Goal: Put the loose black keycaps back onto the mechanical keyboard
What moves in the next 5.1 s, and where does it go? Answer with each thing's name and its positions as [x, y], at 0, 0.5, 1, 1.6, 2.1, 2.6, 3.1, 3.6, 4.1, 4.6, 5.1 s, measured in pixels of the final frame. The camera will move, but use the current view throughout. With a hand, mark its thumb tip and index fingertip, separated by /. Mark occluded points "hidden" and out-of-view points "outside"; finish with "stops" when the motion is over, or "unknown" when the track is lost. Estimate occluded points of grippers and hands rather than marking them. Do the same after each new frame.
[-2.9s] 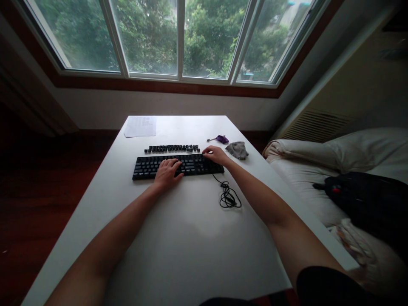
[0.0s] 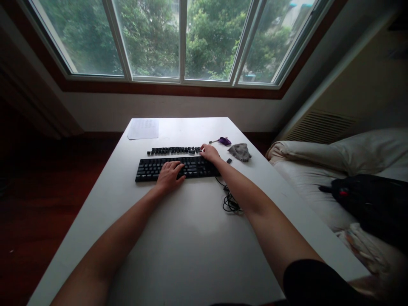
right hand: [201, 153]/[201, 150] [202, 154]/[202, 152] [203, 161]/[202, 160] [203, 161]/[201, 160] [200, 156]/[203, 157] [200, 157]/[203, 156] [201, 152]/[201, 150] stops

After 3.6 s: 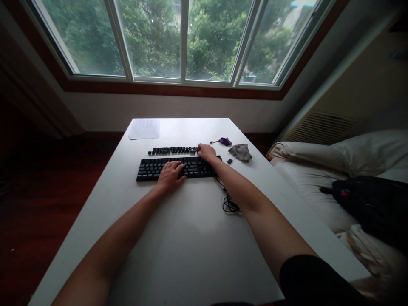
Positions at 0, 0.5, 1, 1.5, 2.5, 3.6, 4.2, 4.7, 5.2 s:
right hand: [200, 152]/[199, 150] [200, 152]/[200, 151] [199, 153]/[199, 151] [201, 154]/[200, 151] [201, 155]/[198, 152] [199, 157]/[197, 156] [196, 161]/[195, 154] [195, 160]/[194, 155] [193, 150]/[193, 150]

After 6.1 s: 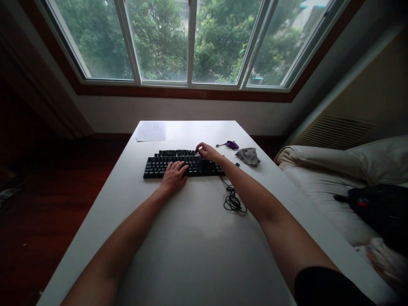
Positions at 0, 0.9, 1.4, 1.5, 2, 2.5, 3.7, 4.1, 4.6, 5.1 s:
right hand: [200, 152]/[197, 150] [199, 156]/[197, 153] [199, 158]/[197, 156] [199, 158]/[197, 157] [198, 159]/[198, 158] [199, 160]/[197, 160] [197, 155]/[196, 155] [195, 152]/[194, 151] [194, 151]/[194, 151] [194, 157]/[190, 156]

